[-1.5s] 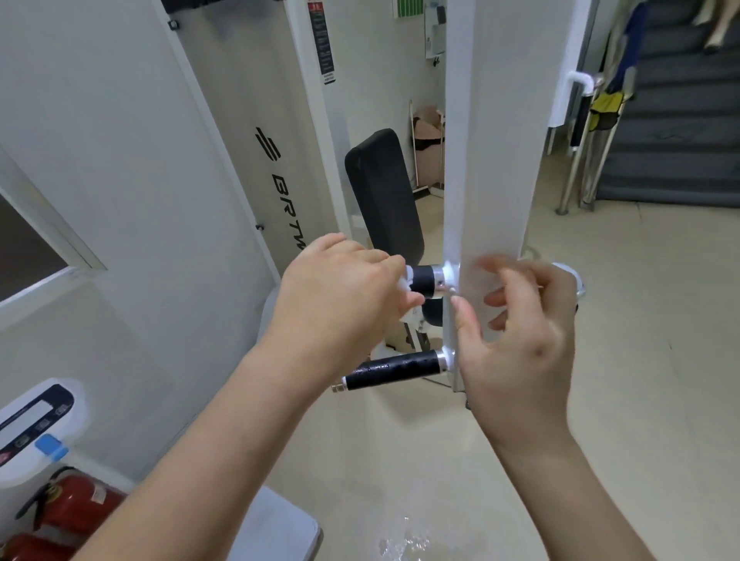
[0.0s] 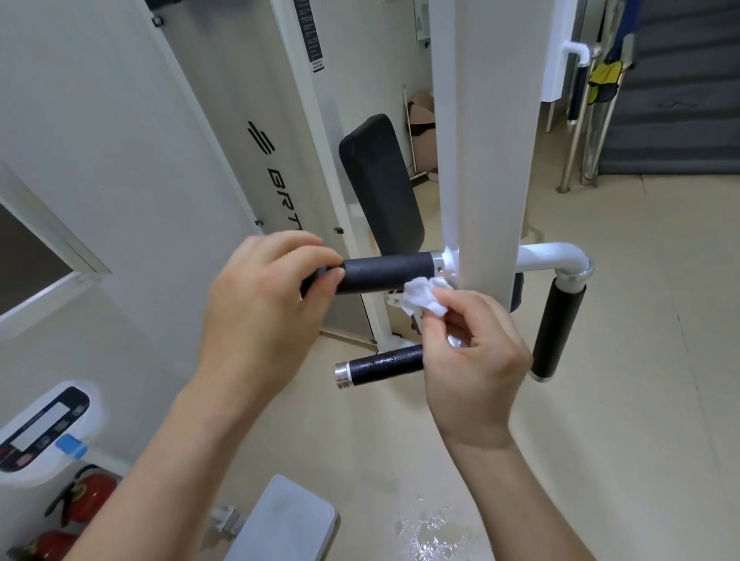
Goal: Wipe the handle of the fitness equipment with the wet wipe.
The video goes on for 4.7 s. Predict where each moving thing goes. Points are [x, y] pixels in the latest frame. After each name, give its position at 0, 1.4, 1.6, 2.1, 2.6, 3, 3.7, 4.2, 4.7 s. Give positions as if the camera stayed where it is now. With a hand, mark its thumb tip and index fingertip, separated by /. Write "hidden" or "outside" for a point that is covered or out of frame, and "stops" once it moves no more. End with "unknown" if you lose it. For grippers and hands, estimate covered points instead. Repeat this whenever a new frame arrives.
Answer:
white wet wipe: [424, 296] [385, 295] [339, 298] [324, 297] [331, 302] [340, 297] [415, 282] [378, 293] [371, 417]
left hand: [331, 264]/[337, 257] [307, 273]/[323, 261] [302, 272]/[300, 266] [293, 278]/[305, 268] [318, 297]/[301, 277] [304, 294]/[303, 271] [293, 284]/[304, 263] [288, 283]/[298, 263] [375, 413]/[367, 414]
right hand: [441, 307]/[436, 295] [364, 297]/[376, 290] [325, 305]/[331, 299] [308, 301]/[312, 295] [335, 299]/[311, 296] [337, 301]/[337, 299] [412, 281]/[415, 276] [378, 292]/[380, 285] [382, 411]/[371, 400]

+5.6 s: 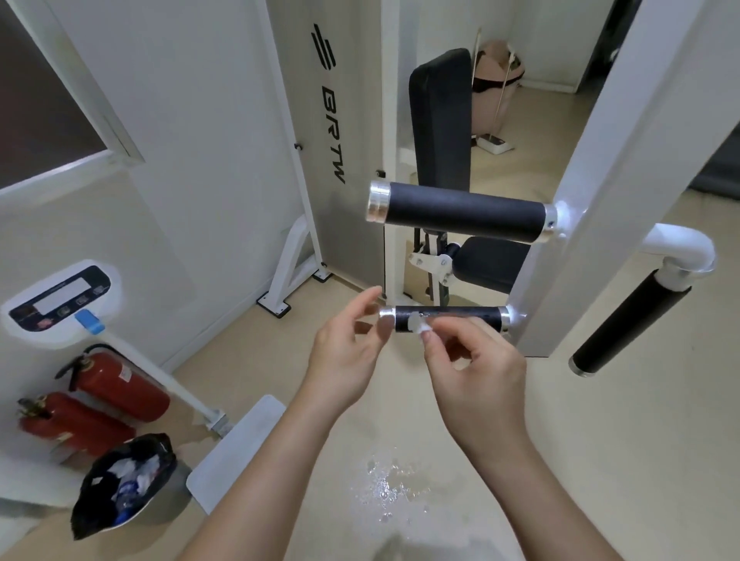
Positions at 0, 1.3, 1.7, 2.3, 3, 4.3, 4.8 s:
white wet wipe: [419, 324] [401, 306] [390, 294] [394, 292] [402, 316] [436, 296] [465, 300]
left hand: [395, 314]/[389, 289] [400, 327]/[401, 297] [397, 329]/[400, 294] [391, 302]/[400, 304] [408, 329]/[419, 308] [410, 298]/[416, 296] [425, 315]/[442, 295]
right hand: [428, 328]/[422, 325] [410, 316]/[401, 316] [415, 307]/[409, 305] [413, 300]/[408, 290] [424, 327]/[414, 317] [449, 300]/[441, 294] [469, 318]/[468, 296]

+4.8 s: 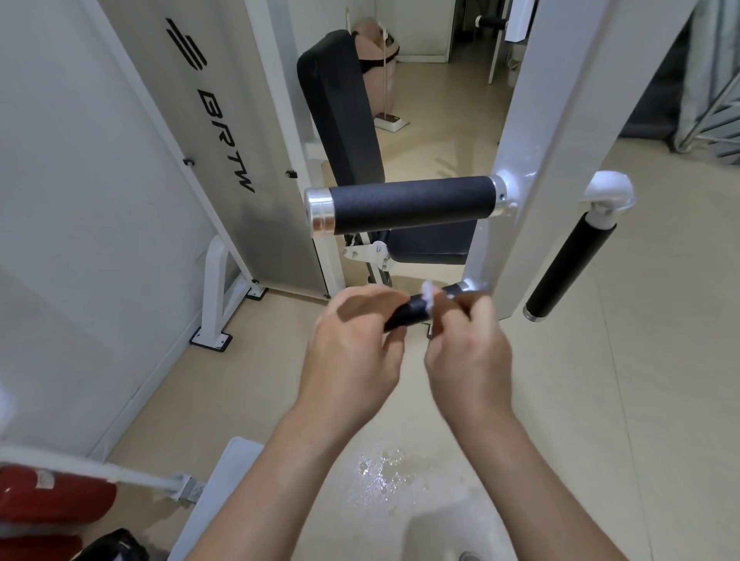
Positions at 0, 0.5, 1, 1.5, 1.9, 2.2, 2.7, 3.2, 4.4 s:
white wet wipe: [429, 295] [443, 301] [458, 308] [473, 315] [463, 311] [455, 310] [444, 316] [390, 328] [454, 328]
left hand: [395, 323]/[407, 298] [441, 305]/[445, 301] [450, 325]/[464, 294] [465, 292]/[465, 291] [443, 332]/[455, 329] [432, 331]/[452, 330] [357, 313]/[360, 299] [349, 296]/[359, 294] [354, 316]/[368, 322]
right hand: [438, 312]/[430, 289] [477, 318]/[466, 283] [501, 299]/[511, 287] [491, 312]/[490, 308] [464, 324]/[459, 318] [442, 314]/[442, 309] [430, 326]/[441, 313] [381, 337]/[388, 321] [440, 337]/[448, 322]

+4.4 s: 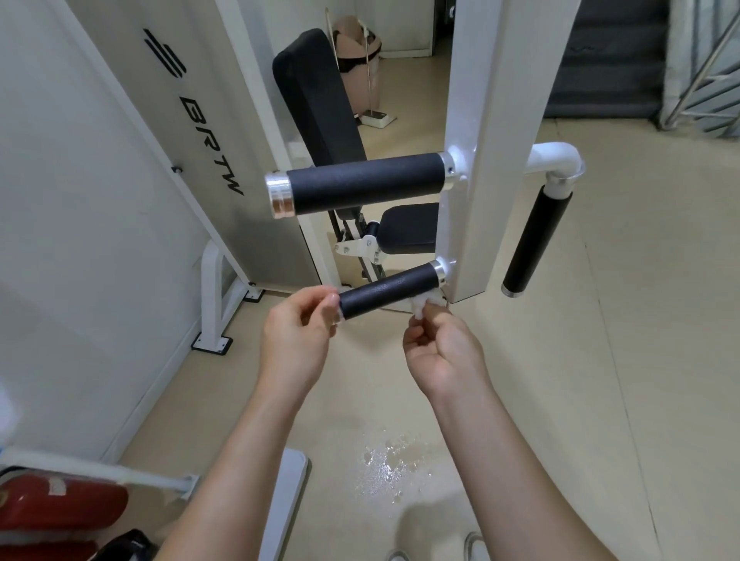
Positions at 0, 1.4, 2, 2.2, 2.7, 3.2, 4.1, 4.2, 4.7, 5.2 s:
white wet wipe: [427, 302] [564, 331] [691, 315] [666, 320] [677, 297] [622, 227] [557, 212] [558, 214] [562, 203] [572, 194]
left hand: [329, 294]/[343, 299] [515, 336]/[532, 341] [648, 310]/[676, 308] [626, 293]/[649, 297] [652, 281]/[669, 272] [625, 248]/[644, 223] [560, 172]/[559, 161] [560, 174]/[560, 162] [577, 200]/[580, 210] [552, 206]/[565, 201]
right hand: [414, 311]/[421, 296] [608, 300]/[621, 311] [715, 270]/[716, 262] [676, 287]/[677, 279] [666, 275]/[661, 282] [619, 237]/[603, 229] [559, 217]/[551, 198] [560, 212]/[555, 198] [563, 213]/[554, 193] [568, 194]/[583, 184]

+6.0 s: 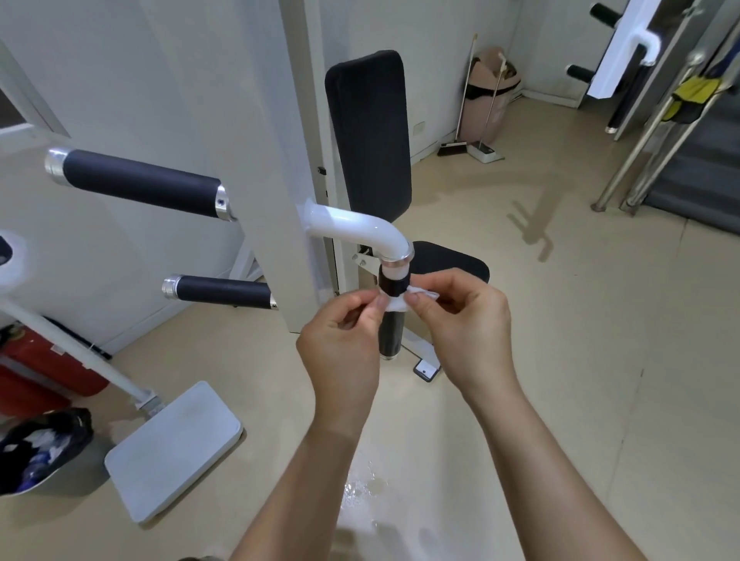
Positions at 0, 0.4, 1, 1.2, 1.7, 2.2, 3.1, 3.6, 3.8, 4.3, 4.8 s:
white wet wipe: [407, 298] [409, 303] [406, 297] [401, 298] [405, 323] [397, 311] [391, 307] [393, 297] [394, 296] [399, 304] [400, 308]
left hand: [380, 297]/[384, 290] [387, 306]/[391, 305] [386, 292]/[386, 288] [384, 291]/[387, 289] [387, 301]/[391, 291] [389, 308]/[399, 287] [379, 319]/[386, 315] [386, 307]/[389, 303] [395, 305]/[384, 303] [390, 318]/[382, 320] [379, 309]/[377, 298]
right hand: [409, 292]/[409, 283] [407, 295]/[408, 290] [403, 295]/[411, 286] [407, 295]/[409, 279] [401, 317]/[401, 307] [399, 308]/[400, 300] [392, 308]/[397, 309] [403, 303]/[402, 307] [406, 301]/[404, 300] [385, 311]/[409, 296] [403, 312]/[400, 292]

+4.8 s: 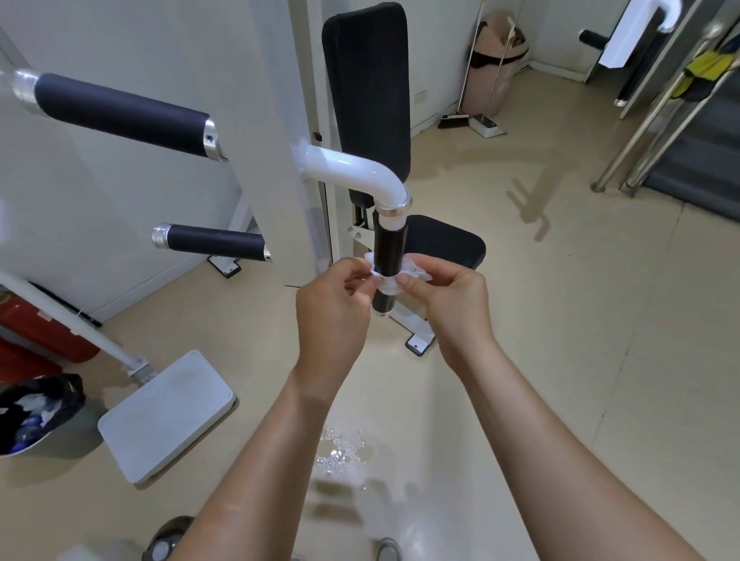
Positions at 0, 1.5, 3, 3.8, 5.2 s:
white wet wipe: [395, 275] [375, 296] [386, 322] [398, 319] hidden
left hand: [374, 276]/[372, 265] [352, 297]/[368, 268] [374, 279]/[375, 263] [375, 327]/[377, 307] [361, 353]/[375, 336]
right hand: [398, 280]/[397, 259] [366, 298]/[368, 279] [384, 322]/[385, 319] [388, 323]/[396, 315] [379, 341]/[376, 321]

